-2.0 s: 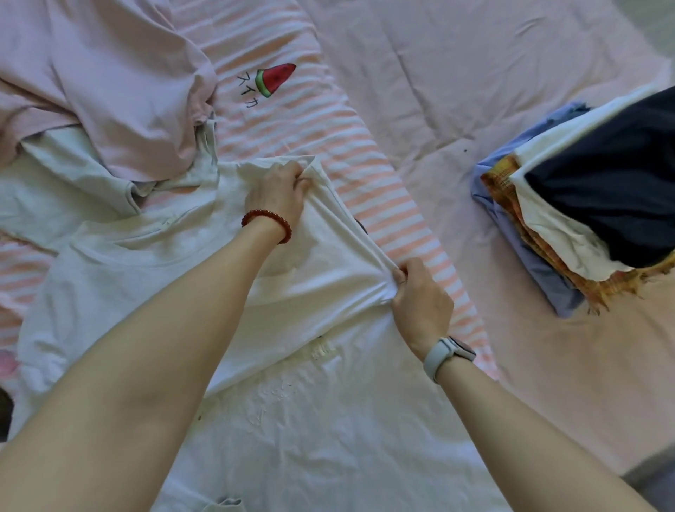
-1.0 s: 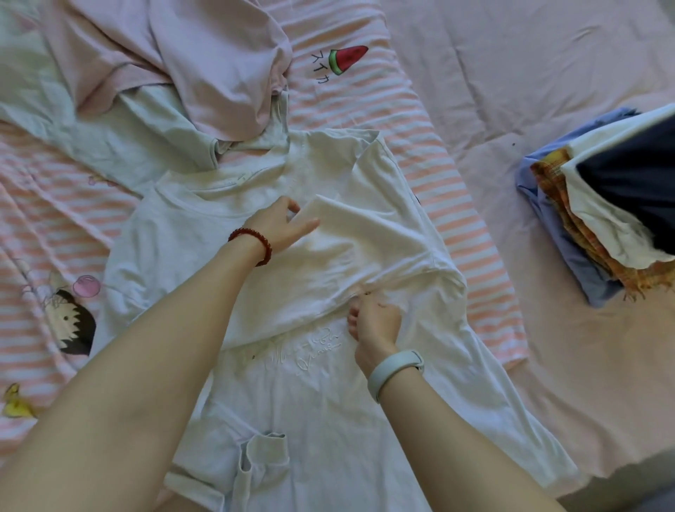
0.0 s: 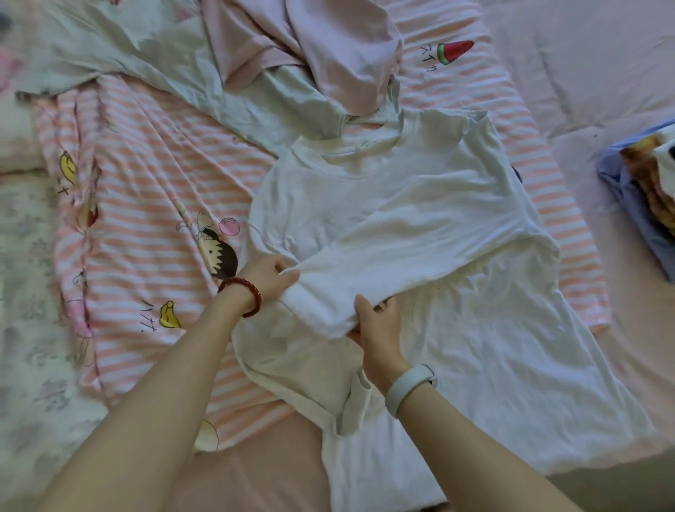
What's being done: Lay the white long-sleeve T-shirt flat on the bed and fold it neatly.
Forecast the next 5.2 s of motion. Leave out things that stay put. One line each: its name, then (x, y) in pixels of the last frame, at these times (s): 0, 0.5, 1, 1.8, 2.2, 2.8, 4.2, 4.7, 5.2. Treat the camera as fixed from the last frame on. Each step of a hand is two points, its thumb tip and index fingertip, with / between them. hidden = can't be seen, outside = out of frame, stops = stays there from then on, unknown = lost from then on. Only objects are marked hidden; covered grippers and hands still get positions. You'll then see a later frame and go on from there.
white long-sleeve T-shirt: (424, 277) (416, 293) (408, 297) (403, 318) (412, 306) (426, 290) (414, 285) (456, 316) (453, 363)
left hand: (296, 270)/(286, 281) (256, 349)/(234, 346) (206, 353)/(212, 353) (107, 293)/(126, 280) (251, 207)/(268, 204) (363, 288)/(344, 247) (300, 156)/(293, 166) (340, 270)/(330, 266) (362, 442)/(368, 418)
right hand: (357, 297)/(361, 287) (328, 385)/(338, 359) (319, 472)/(319, 439) (292, 324)/(290, 329) (516, 187)/(500, 190) (560, 241)/(560, 251) (437, 108)/(444, 115) (517, 208)/(517, 210) (594, 373)/(568, 365)

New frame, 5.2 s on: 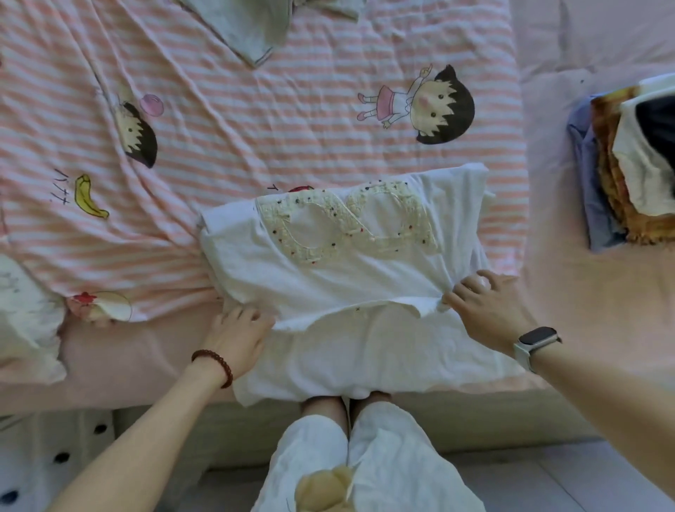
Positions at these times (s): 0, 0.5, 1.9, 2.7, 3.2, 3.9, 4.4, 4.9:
white long-sleeve T-shirt: (359, 285) (360, 286) (337, 178) (340, 185) (333, 187) (306, 172) (260, 183) (260, 185)
left hand: (259, 336)/(271, 319) (254, 235)/(246, 202) (189, 258)/(208, 231) (272, 177)/(259, 140) (297, 194)/(284, 157) (272, 209)/(272, 197) (194, 215)/(199, 214) (185, 233)/(181, 229)
right hand: (480, 315)/(460, 304) (445, 213)/(440, 188) (474, 228)/(460, 216) (368, 179)/(363, 149) (469, 174)/(493, 152) (387, 158)/(394, 167) (269, 209)/(258, 194) (287, 243)/(278, 222)

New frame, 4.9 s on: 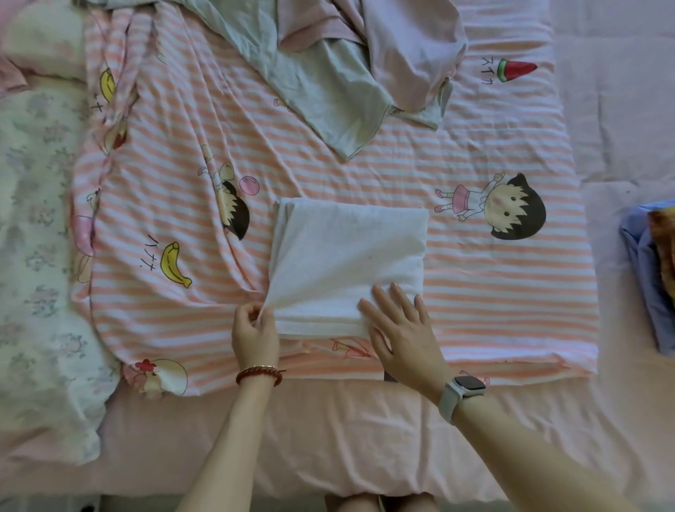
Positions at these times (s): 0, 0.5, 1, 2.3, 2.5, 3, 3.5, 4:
white long-sleeve T-shirt: (348, 267) (351, 268) (345, 267) (345, 267) (345, 268) (350, 274) (428, 400) outside
left hand: (268, 308)/(264, 304) (292, 202)/(284, 210) (290, 206)/(281, 208) (295, 275)/(277, 245) (286, 247)/(264, 234) (309, 257)/(292, 239) (370, 356)/(354, 328) outside/(654, 317)
right hand: (372, 327)/(361, 304) (375, 279)/(373, 248) (366, 287)/(367, 258) (402, 318)/(396, 299) (397, 285)/(405, 271) (397, 282)/(409, 264) (498, 409)/(509, 382) outside

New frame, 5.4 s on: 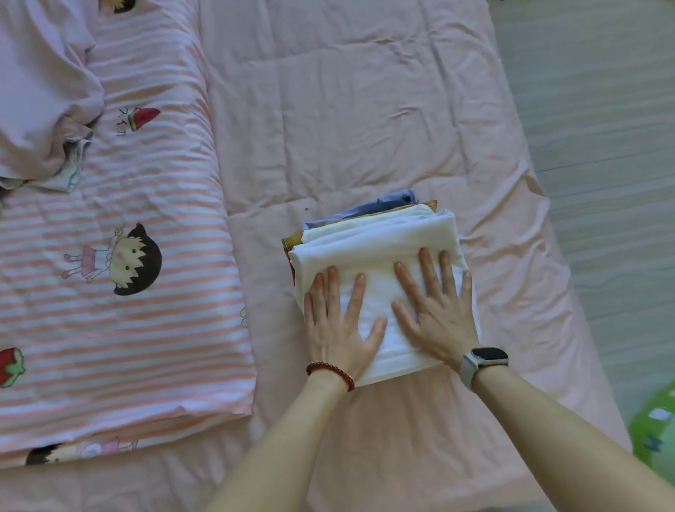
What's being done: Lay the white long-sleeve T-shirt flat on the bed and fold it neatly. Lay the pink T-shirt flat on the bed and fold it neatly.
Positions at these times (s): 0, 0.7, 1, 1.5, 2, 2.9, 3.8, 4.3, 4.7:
white long-sleeve T-shirt: (385, 296) (431, 269) stops
pink printed T-shirt: (42, 84) (42, 84) (42, 84) (42, 84) (42, 84) outside outside (23, 353) (69, 332)
left hand: (379, 318)/(356, 277) (219, 373)/(207, 331) outside outside outside outside outside outside outside
right hand: (396, 301)/(400, 261) (317, 360)/(311, 322) (67, 491)/(71, 436) outside outside outside outside (10, 401)/(37, 371) (18, 261)/(3, 219)

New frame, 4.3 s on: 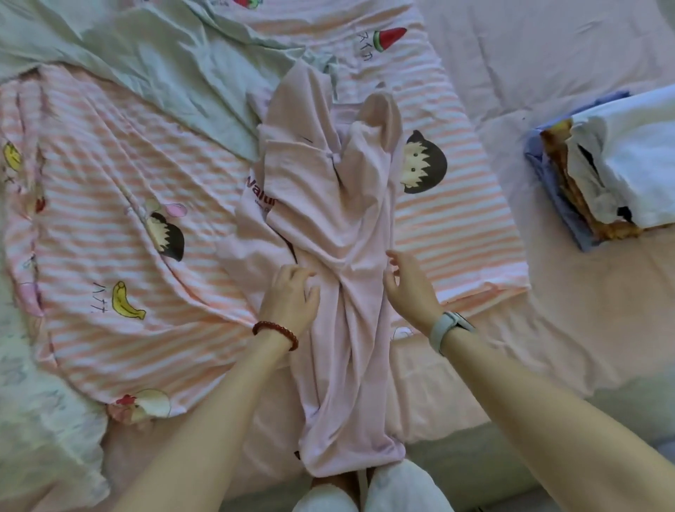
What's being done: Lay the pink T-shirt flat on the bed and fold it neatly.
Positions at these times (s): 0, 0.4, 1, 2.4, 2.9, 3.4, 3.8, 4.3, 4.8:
pink printed T-shirt: (327, 253) (329, 242) (337, 241) (461, 279) hidden hidden hidden hidden (255, 251)
left hand: (312, 283)/(311, 269) (316, 198)/(275, 150) (326, 175)/(327, 170) unknown
right hand: (386, 270)/(387, 250) (359, 157)/(349, 117) (433, 178)/(440, 175) unknown

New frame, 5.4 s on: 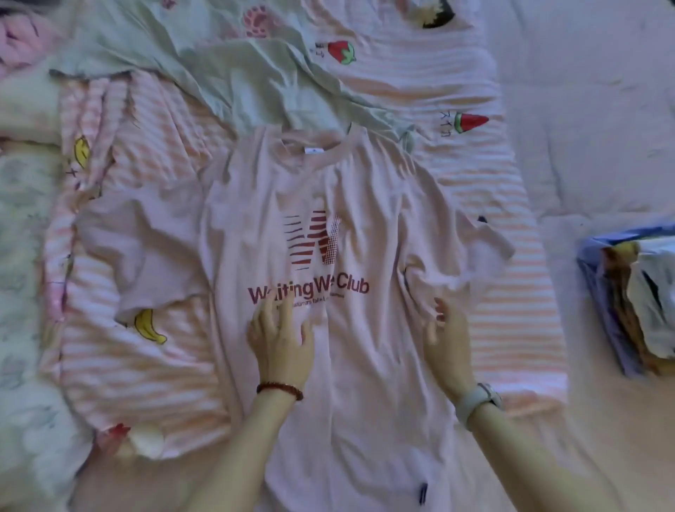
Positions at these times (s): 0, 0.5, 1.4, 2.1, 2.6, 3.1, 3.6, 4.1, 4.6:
pink printed T-shirt: (322, 317) (325, 319) (331, 335) (330, 331) (323, 339) (327, 343) (333, 336) (345, 349) (338, 331)
left hand: (303, 327)/(291, 300) (253, 471)/(239, 463) outside outside outside outside outside/(354, 475) (406, 397)/(403, 377) (422, 286)/(422, 265)
right hand: (432, 322)/(435, 302) (421, 466)/(433, 466) (489, 479)/(489, 471) (456, 505)/(454, 495) outside outside/(500, 499) outside (504, 398)/(497, 381) (501, 248)/(504, 252)

